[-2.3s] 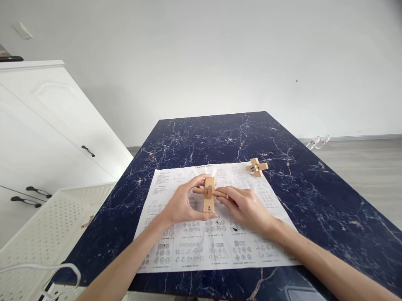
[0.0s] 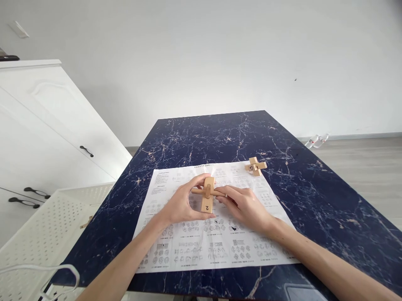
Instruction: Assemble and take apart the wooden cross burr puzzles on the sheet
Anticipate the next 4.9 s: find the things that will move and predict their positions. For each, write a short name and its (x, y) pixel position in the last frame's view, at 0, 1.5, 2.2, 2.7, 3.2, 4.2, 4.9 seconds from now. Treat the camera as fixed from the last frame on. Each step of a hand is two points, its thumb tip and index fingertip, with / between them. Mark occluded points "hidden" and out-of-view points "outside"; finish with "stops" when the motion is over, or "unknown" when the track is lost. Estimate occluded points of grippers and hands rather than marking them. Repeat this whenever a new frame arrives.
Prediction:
left hand: (217, 218)/(214, 175) (216, 218)/(212, 175) (215, 216)/(212, 173) (215, 219)/(213, 175) (216, 218)/(213, 175) (209, 204)/(212, 181) (207, 212)/(212, 174)
right hand: (220, 196)/(211, 193) (220, 196)/(212, 192) (221, 196)/(212, 192) (220, 196)/(213, 192) (220, 196)/(213, 194) (217, 194)/(218, 202) (219, 191)/(223, 203)

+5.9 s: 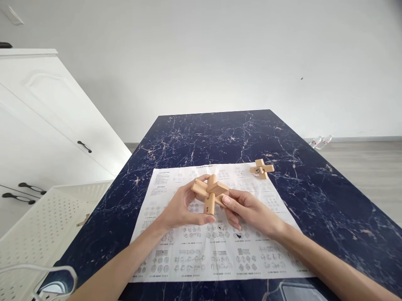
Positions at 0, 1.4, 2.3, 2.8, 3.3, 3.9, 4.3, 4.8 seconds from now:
larger wooden cross burr puzzle with numbered slats: (210, 193) (215, 197) (215, 201) (219, 201) (221, 205) (221, 206) (218, 202) (218, 202)
left hand: (215, 223)/(215, 179) (225, 223)/(218, 181) (223, 227)/(221, 191) (229, 229)/(222, 185) (235, 230)/(226, 195) (234, 226)/(226, 195) (229, 221)/(223, 187) (225, 231)/(223, 183)
right hand: (221, 197)/(224, 211) (224, 199)/(222, 203) (227, 203)/(221, 201) (224, 205)/(229, 202) (227, 198)/(245, 213) (228, 197)/(246, 212) (227, 198)/(238, 212) (225, 202)/(226, 209)

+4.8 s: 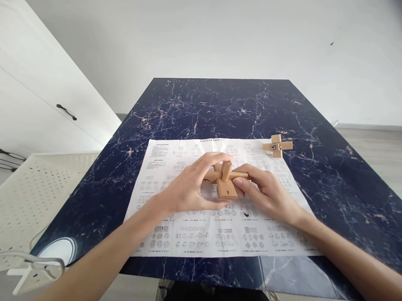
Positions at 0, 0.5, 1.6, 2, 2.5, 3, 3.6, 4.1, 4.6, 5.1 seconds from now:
larger wooden cross burr puzzle with numbered slats: (225, 179) (225, 175) (228, 169) (229, 171) (226, 180) (226, 184) (226, 182) (228, 171) (219, 172) (219, 174)
left hand: (230, 209)/(235, 157) (234, 205)/(232, 152) (238, 206)/(226, 139) (237, 211)/(231, 141) (236, 215)/(236, 154) (230, 214)/(239, 159) (231, 214)/(236, 158) (234, 215)/(231, 149) (231, 198)/(225, 152) (231, 200)/(227, 157)
right hand: (234, 179)/(233, 187) (235, 177)/(232, 181) (241, 165)/(238, 181) (241, 168)/(237, 184) (239, 174)/(239, 192) (238, 179)/(237, 194) (239, 179)/(242, 197) (238, 169)/(237, 181) (232, 174)/(225, 177) (232, 175)/(227, 179)

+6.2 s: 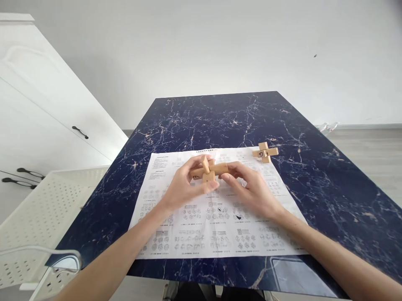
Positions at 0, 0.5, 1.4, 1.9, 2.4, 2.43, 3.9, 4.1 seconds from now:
larger wooden cross burr puzzle with numbered slats: (208, 171) (210, 171) (208, 170) (211, 173) (205, 168) (209, 171) (212, 179) (212, 179)
left hand: (218, 184)/(214, 164) (216, 191)/(215, 158) (216, 187)/(210, 157) (218, 193)/(214, 158) (214, 186)/(208, 157) (217, 190)/(210, 158) (221, 203)/(217, 165) (220, 202)/(217, 164)
right hand: (221, 177)/(219, 175) (224, 176)/(225, 188) (217, 183)/(214, 181) (217, 183)/(214, 182) (219, 181)/(219, 172) (220, 180)/(220, 170) (225, 182)/(222, 185) (225, 181)/(223, 183)

